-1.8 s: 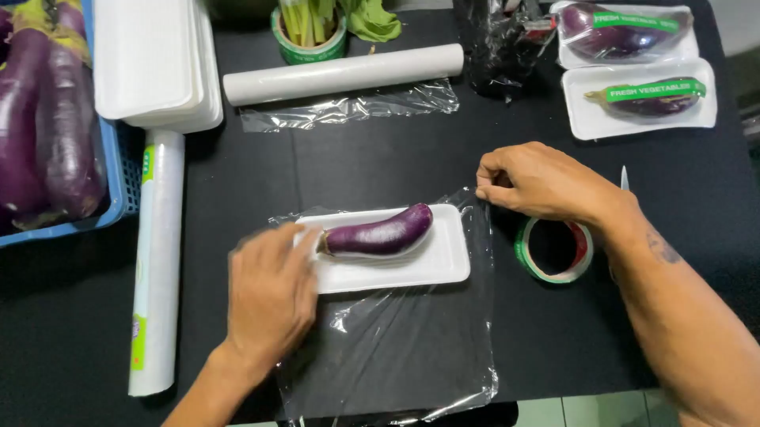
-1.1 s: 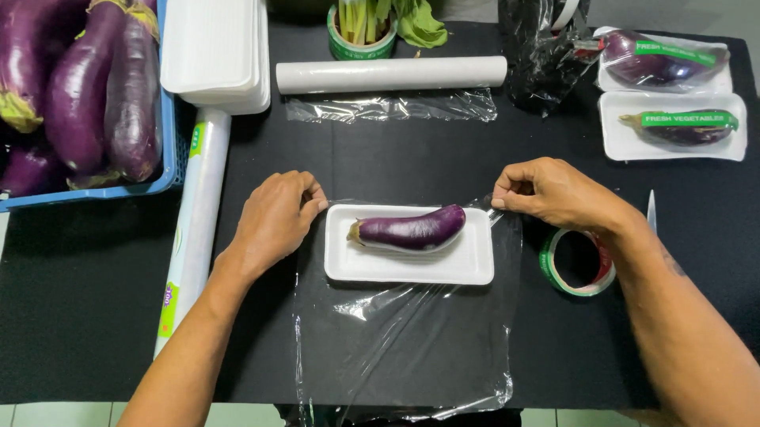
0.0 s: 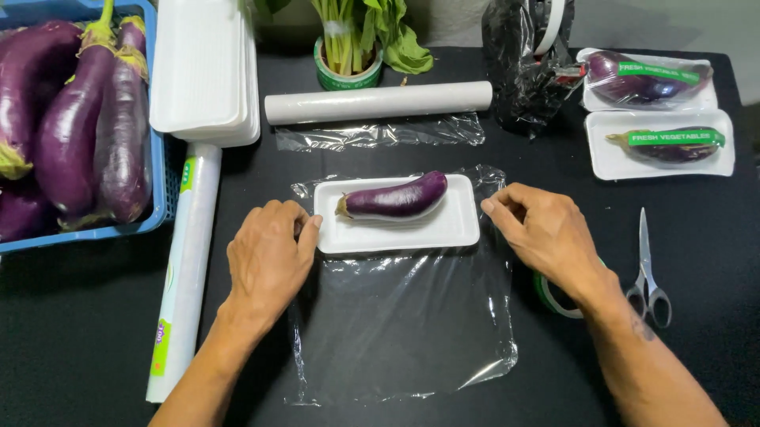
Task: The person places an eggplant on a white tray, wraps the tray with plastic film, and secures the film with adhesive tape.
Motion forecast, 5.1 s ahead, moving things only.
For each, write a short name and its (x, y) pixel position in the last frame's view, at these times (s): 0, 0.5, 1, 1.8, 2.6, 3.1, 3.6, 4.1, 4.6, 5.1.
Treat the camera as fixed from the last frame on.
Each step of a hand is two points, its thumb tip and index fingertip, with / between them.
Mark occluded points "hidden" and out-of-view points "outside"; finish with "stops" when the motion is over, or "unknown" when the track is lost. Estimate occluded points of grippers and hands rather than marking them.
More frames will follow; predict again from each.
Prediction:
small purple eggplant: (393, 200) (398, 206) (396, 207) (396, 207) (396, 207) (396, 207) (396, 207) (398, 214) (395, 211) (393, 227)
white foam tray: (397, 215) (397, 219) (399, 216) (397, 223) stops
left hand: (314, 222)/(302, 232) (315, 232)/(310, 240) (315, 229)/(307, 232) (292, 389)/(296, 395) (283, 391)/(285, 398) (279, 400)/(271, 391) (302, 251)/(299, 243) (318, 238)/(312, 232) (323, 242)/(318, 235) (324, 242)/(319, 233)
right hand: (493, 209)/(493, 212) (480, 221)/(482, 220) (485, 217)/(483, 218) (521, 357)/(508, 368) (517, 389)/(508, 375) (519, 396)/(519, 382) (492, 227)/(490, 223) (471, 232)/(477, 231) (428, 236)/(419, 203) (416, 250)/(407, 212)

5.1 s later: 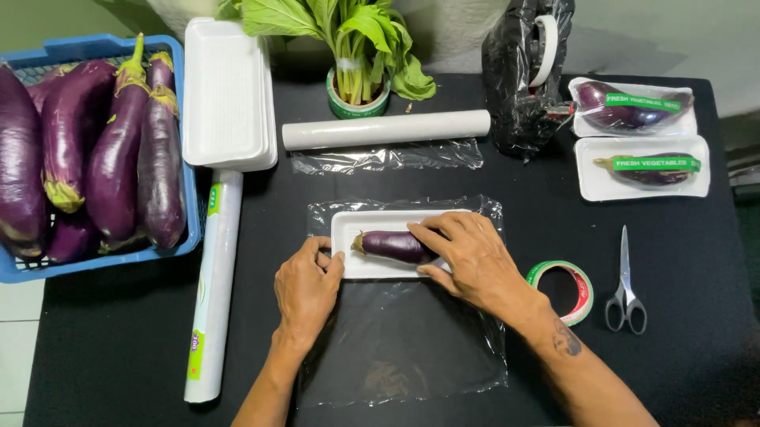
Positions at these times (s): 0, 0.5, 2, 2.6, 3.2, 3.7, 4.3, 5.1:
small purple eggplant: (400, 247) (405, 247) (405, 247) (405, 247) (405, 247) (405, 247) (405, 241) (406, 214)
left hand: (337, 257)/(331, 248) (314, 209)/(316, 193) (362, 202)/(362, 205) (365, 196)/(363, 202) (369, 198)/(365, 200) (351, 205)/(355, 204) (343, 208)/(347, 205) (345, 235)/(336, 239)
right hand: (421, 267)/(412, 233) (458, 197)/(450, 182) (438, 214)/(433, 208) (441, 220)/(443, 223) (420, 203)/(425, 204) (462, 212)/(462, 216) (465, 214)/(458, 206) (476, 237)/(464, 226)

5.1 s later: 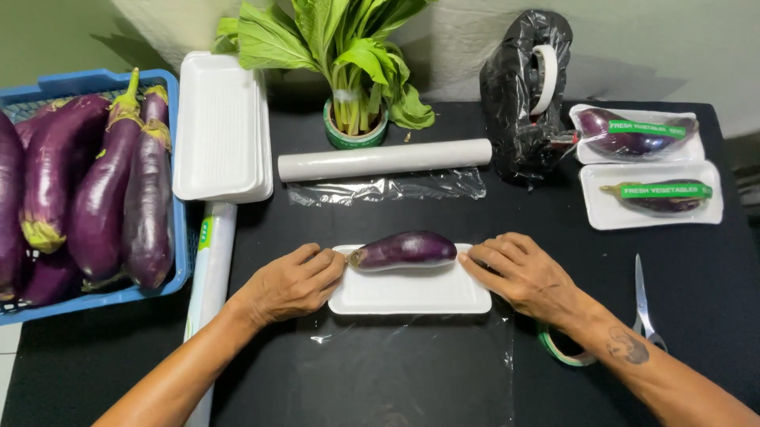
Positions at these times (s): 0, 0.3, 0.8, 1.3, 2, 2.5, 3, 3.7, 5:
small purple eggplant: (404, 250) (402, 294) (408, 277) stops
left hand: (340, 272)/(331, 276) (334, 283)/(330, 280) (367, 238)/(367, 225) (395, 253)/(387, 253) (356, 249)/(346, 257) (339, 228)/(341, 249) (301, 251)/(309, 245) (318, 274)/(326, 250) (350, 250)/(350, 246)
right hand: (479, 273)/(465, 261) (430, 304)/(430, 264) (441, 249)/(431, 244) (427, 255)/(435, 257) (467, 243)/(471, 255) (469, 247)/(470, 248) (467, 248)/(466, 247) (463, 247)/(469, 246) (471, 232)/(479, 248)

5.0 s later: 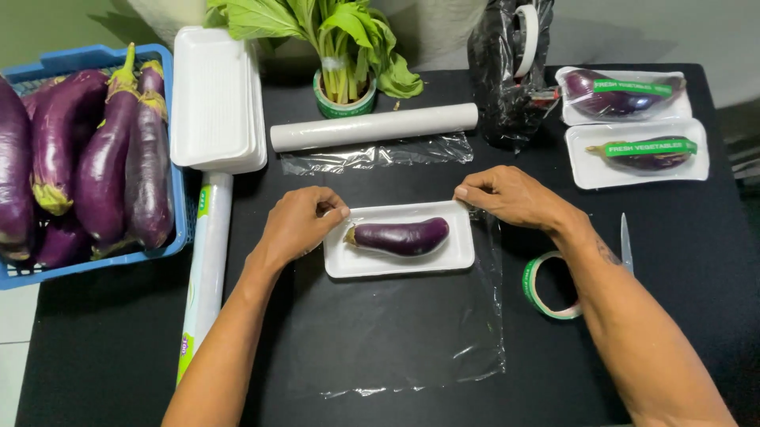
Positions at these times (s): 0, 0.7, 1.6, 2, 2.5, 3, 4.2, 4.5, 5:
clear plastic film sheet: (399, 301) (401, 302) (405, 294) (399, 223) (406, 221) (408, 219) (400, 224) stops
left hand: (344, 214)/(343, 212) (339, 313)/(330, 304) (306, 331)/(307, 339) (311, 189)/(309, 194) (453, 174)/(441, 185) (463, 172)/(449, 201) (366, 193)/(361, 198) (359, 210)/(349, 204) (351, 207)/(347, 212)
right hand: (460, 195)/(468, 210) (501, 294)/(492, 283) (545, 305)/(542, 306) (491, 166)/(504, 177) (493, 163)/(501, 173) (497, 161)/(503, 172) (436, 192)/(443, 196) (431, 192)/(441, 199) (438, 188)/(445, 196)

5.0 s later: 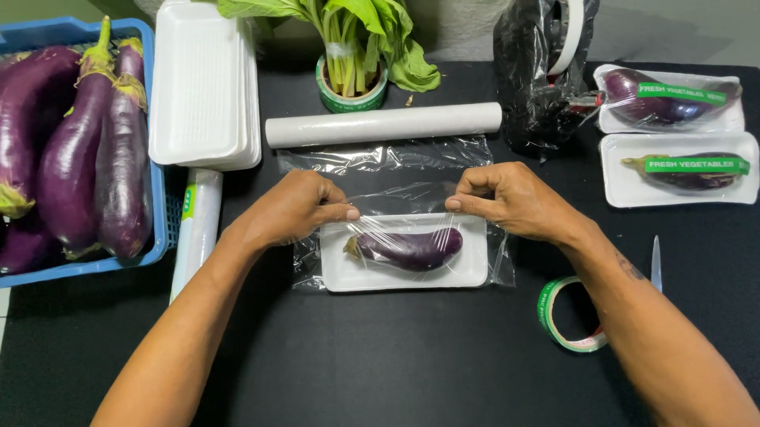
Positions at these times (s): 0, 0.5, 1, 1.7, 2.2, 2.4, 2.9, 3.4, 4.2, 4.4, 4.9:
white foam tray: (404, 253) (407, 272) (402, 300) (401, 294) (401, 290) (401, 291) (403, 290) (405, 297) stops
clear plastic film sheet: (404, 236) (408, 288) (401, 311) (400, 299) (398, 294) (399, 294) (401, 293) (404, 300) stops
left hand: (352, 215)/(347, 220) (349, 294)/(346, 290) (355, 329)/(342, 324) (356, 308)/(337, 311) (358, 300)/(348, 283) (359, 295)/(334, 290) (346, 253)/(338, 256) (416, 333)/(399, 303) (402, 290)/(381, 282) (388, 260)/(366, 253) (436, 314)/(426, 313)
right hand: (450, 201)/(458, 211) (472, 304)/(483, 305) (467, 334)/(476, 333) (464, 318)/(476, 325) (466, 316)/(471, 314) (463, 312)/(472, 314) (459, 314)/(470, 316) (464, 322)/(477, 324) (465, 319)/(481, 323) (462, 322)/(479, 327) (468, 320)/(485, 337)

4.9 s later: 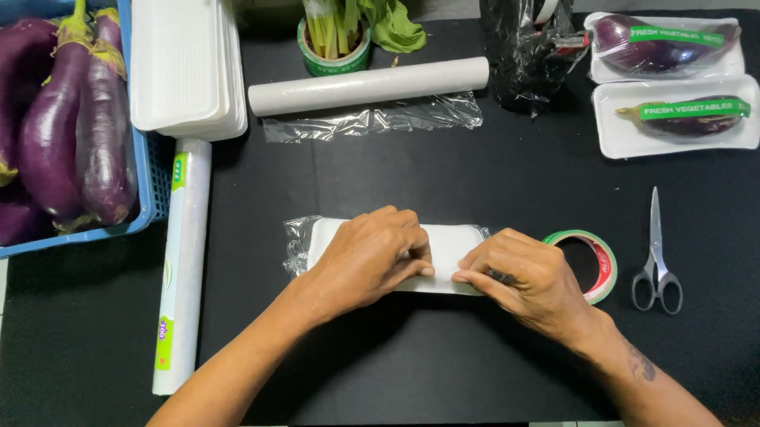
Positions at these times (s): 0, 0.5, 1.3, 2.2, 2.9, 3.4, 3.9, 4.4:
small purple eggplant: hidden hidden hidden hidden (453, 227) (420, 325) (411, 320) (418, 315)
white foam tray: (398, 255) (399, 252) (402, 256) (406, 259) (423, 227) (429, 319) (424, 314) (422, 315)
clear plastic film sheet: (394, 255) (395, 252) (402, 257) (406, 260) (429, 228) (436, 311) (427, 308) (424, 306)
left hand: (425, 269)/(415, 268) (427, 252)/(415, 252) (432, 246)/(435, 209) (435, 241)/(431, 229) (468, 240)/(479, 159) (422, 297)/(466, 242) (409, 287)/(451, 247) (451, 345)/(451, 269)
right hand: (455, 270)/(475, 287) (454, 247)/(473, 267) (465, 227)/(485, 233) (492, 274)/(502, 281) (585, 175)/(560, 188) (476, 246)/(493, 209) (457, 216)/(464, 222) (456, 204)/(464, 219)

